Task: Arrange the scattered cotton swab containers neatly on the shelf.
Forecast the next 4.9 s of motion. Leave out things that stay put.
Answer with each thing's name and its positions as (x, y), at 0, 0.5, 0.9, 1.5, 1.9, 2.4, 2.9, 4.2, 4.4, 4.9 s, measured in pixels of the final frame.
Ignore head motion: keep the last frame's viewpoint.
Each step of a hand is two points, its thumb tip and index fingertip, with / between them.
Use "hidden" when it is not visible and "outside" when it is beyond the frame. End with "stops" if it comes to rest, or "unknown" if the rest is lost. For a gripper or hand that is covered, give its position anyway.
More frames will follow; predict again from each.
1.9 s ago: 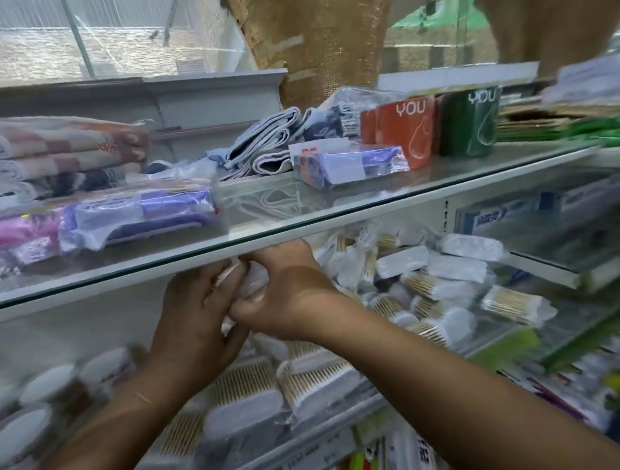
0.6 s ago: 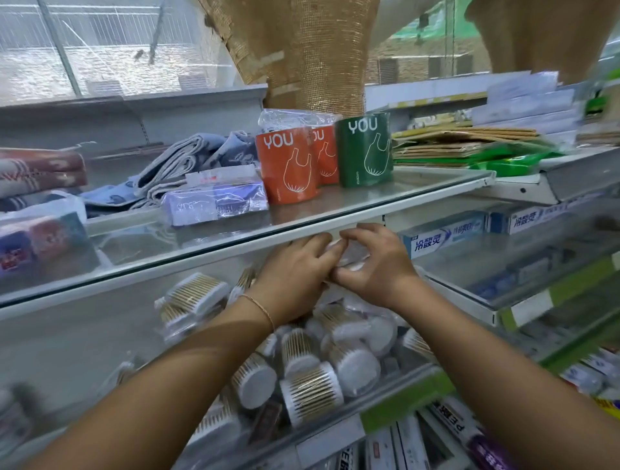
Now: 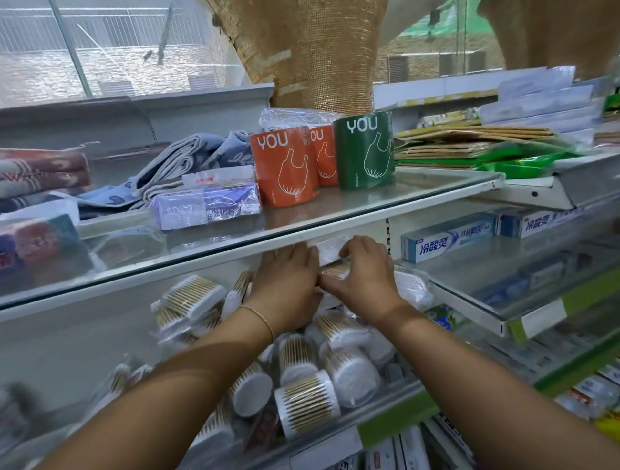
round cotton swab tub: (307, 403) (307, 403) (311, 400) (291, 385) (211, 355) (52, 403) outside outside stops
wide flat cotton swab pack: hidden (88, 450) (88, 450) (88, 450) (88, 450) (88, 450) hidden (79, 460) (83, 457) (76, 388)
flat cotton swab pack: hidden outside outside outside outside outside outside outside outside (34, 411)
left hand: (323, 287)/(316, 240) (320, 355)/(312, 334) (325, 423)/(307, 382) (284, 413)/(292, 366) (206, 382)/(206, 325) (41, 426)/(32, 358) outside outside/(48, 405) outside/(61, 406) (33, 424)/(43, 403)
right hand: (314, 275)/(340, 262) (329, 272)/(350, 266) (334, 294)/(342, 283) (295, 327)/(312, 305) (224, 319)/(227, 308) (19, 396)/(41, 371) outside (36, 469)/(64, 407) outside/(63, 412) (27, 428)/(87, 339)

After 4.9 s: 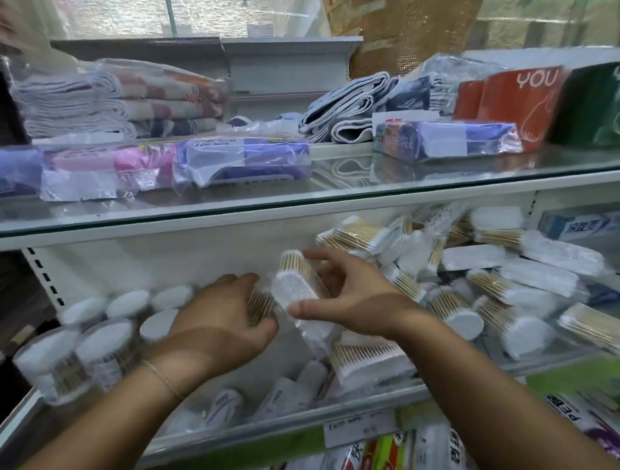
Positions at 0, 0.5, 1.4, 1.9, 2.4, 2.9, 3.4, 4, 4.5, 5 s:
wide flat cotton swab pack: (300, 291) (393, 288) (422, 297) (439, 297) (438, 299) (450, 311) (467, 326) stops
flat cotton swab pack: (260, 303) (340, 294) (368, 293) (345, 306) stops
round cotton swab tub with red label: (455, 313) hidden hidden hidden hidden (531, 266) (545, 275) (521, 276) (515, 268) (475, 259)
round cotton swab tub: hidden hidden hidden hidden hidden hidden hidden hidden (431, 308) (400, 263)
left hand: (277, 312)/(264, 298) (360, 294)/(348, 285) (378, 298)/(355, 308) (446, 342)/(426, 294) (426, 332)/(407, 287) (413, 321)/(423, 299) (437, 327)/(452, 288) (419, 330)/(414, 304) (458, 333)/(415, 301) (409, 271)/(389, 239)
right hand: (289, 312)/(299, 252) (384, 306)/(384, 262) (424, 312)/(431, 269) (448, 325)/(453, 273) (440, 325)/(450, 273) (523, 272)/(535, 229) (534, 278)/(550, 244) (505, 281)/(522, 247) (500, 274)/(513, 238) (462, 264)/(472, 225)

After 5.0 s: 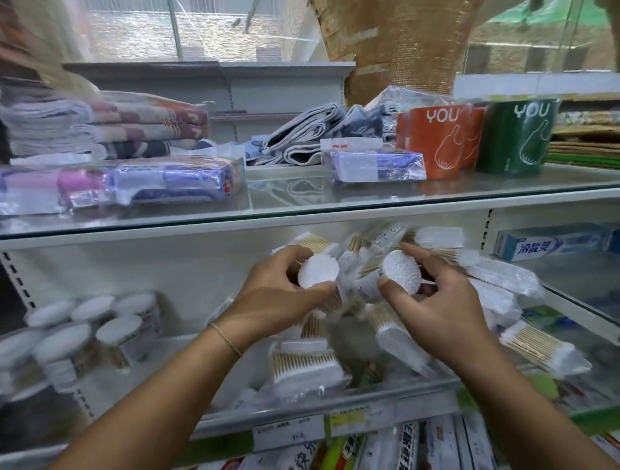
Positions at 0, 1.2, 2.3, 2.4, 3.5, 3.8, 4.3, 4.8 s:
round cotton swab tub with red label: (390, 275) (91, 365) (97, 369) (92, 371) (36, 394) stops
round cotton swab tub: (319, 277) (12, 383) (35, 376) outside stops
left hand: (333, 285)/(321, 255) outside (9, 360)/outside (55, 351)/(49, 319) (328, 328)/(328, 325) (314, 323)/(308, 332) (293, 319)/(285, 334) (286, 316)/(269, 279)
right hand: (381, 279)/(397, 244) (15, 382)/(53, 329) (13, 392)/(47, 345) (58, 375)/(81, 332) (336, 323)/(321, 306) (325, 319)/(315, 306) (316, 306)/(304, 310) (303, 318)/(297, 300)

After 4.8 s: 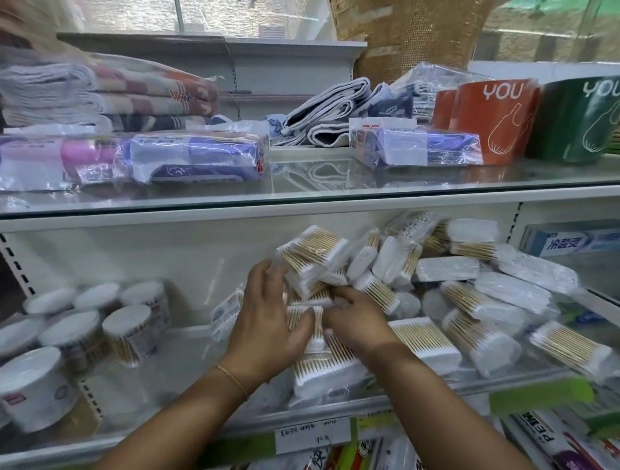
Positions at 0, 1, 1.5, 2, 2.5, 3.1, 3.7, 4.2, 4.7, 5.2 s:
round cotton swab tub: hidden (348, 294) (396, 290) (425, 285) (264, 310) (144, 348) (152, 343) (110, 366) stops
round cotton swab tub with green label: (482, 343) (482, 343) (482, 343) (482, 343) (482, 343) (482, 343) (482, 343) (482, 343) (482, 343) (461, 339)
left hand: (310, 311)/(291, 270) (322, 308)/(314, 262) (349, 299)/(346, 264) (430, 318)/(412, 255) (275, 332)/(257, 299) (133, 388)/(132, 340) (134, 403)/(137, 324) (307, 333)/(292, 268) (443, 330)/(428, 262) (523, 355)/(481, 296)
right hand: (326, 312)/(318, 293) (337, 291)/(348, 257) (395, 294)/(415, 256) (425, 291)/(437, 261) (243, 313)/(259, 294) (120, 368)/(116, 372) (136, 352)/(129, 338) (290, 292)/(282, 272) (422, 303)/(415, 277) (506, 320)/(526, 310)

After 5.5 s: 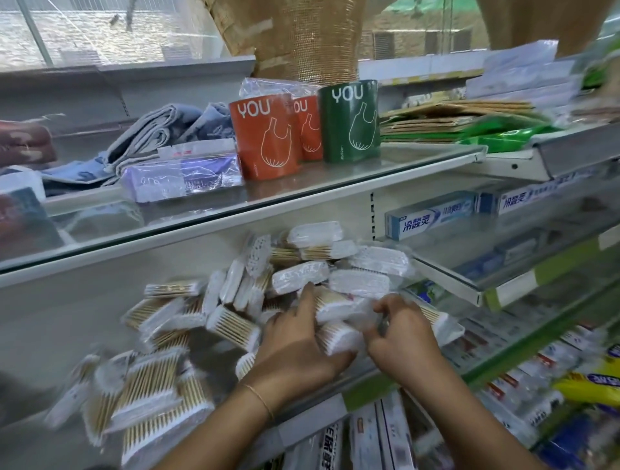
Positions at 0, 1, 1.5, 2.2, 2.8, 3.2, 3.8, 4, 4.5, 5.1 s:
round cotton swab tub with green label: (339, 339) (291, 315) (291, 324) (203, 328) outside (13, 398) (4, 403) (6, 402) hidden hidden
round cotton swab tub: (368, 318) (367, 321) (362, 342) (236, 310) (18, 357) (9, 360) (10, 379) (11, 378) (10, 384) (10, 384)
small labelled cotton swab bag: (74, 390) (74, 390) (74, 390) (74, 390) (74, 390) (74, 390) (74, 390) (74, 390) (74, 390) (57, 390)
left hand: (359, 347)/(311, 276) (291, 305)/(275, 275) (285, 316)/(279, 299) (169, 313)/(189, 304) outside outside outside outside (3, 426)/outside outside
right hand: (362, 321)/(373, 310) (344, 320)/(368, 304) (354, 332)/(375, 308) (206, 331)/(226, 295) outside/(5, 340) outside outside outside outside/(10, 382) (40, 394)/(62, 353)

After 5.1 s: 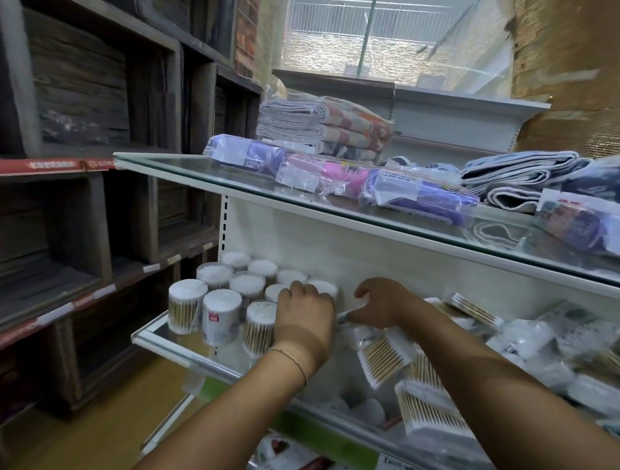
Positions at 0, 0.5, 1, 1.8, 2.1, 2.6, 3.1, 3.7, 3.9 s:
small labelled cotton swab bag: (351, 322) (344, 321) (369, 295) (524, 301) (505, 313) (541, 317) (594, 346) stops
flat cotton swab pack: (385, 357) (377, 365) (392, 353) (456, 280) (475, 289) (504, 303) (558, 318) (510, 313) (510, 313)
left hand: (318, 316)/(317, 301) (377, 374)/(363, 352) (384, 363)/(384, 330) (461, 281)/(462, 283) (508, 294)/(509, 289) (523, 314)/(495, 305) (576, 364)/(573, 349) (517, 427)/(523, 424) (522, 426)/(523, 422)
right hand: (346, 318)/(355, 296) (351, 333)/(349, 316) (365, 303)/(367, 279) (560, 326)/(532, 279) (532, 335)/(527, 286) (552, 337)/(551, 290) (615, 406)/(608, 397) (569, 447)/(568, 445) (563, 446)/(560, 443)

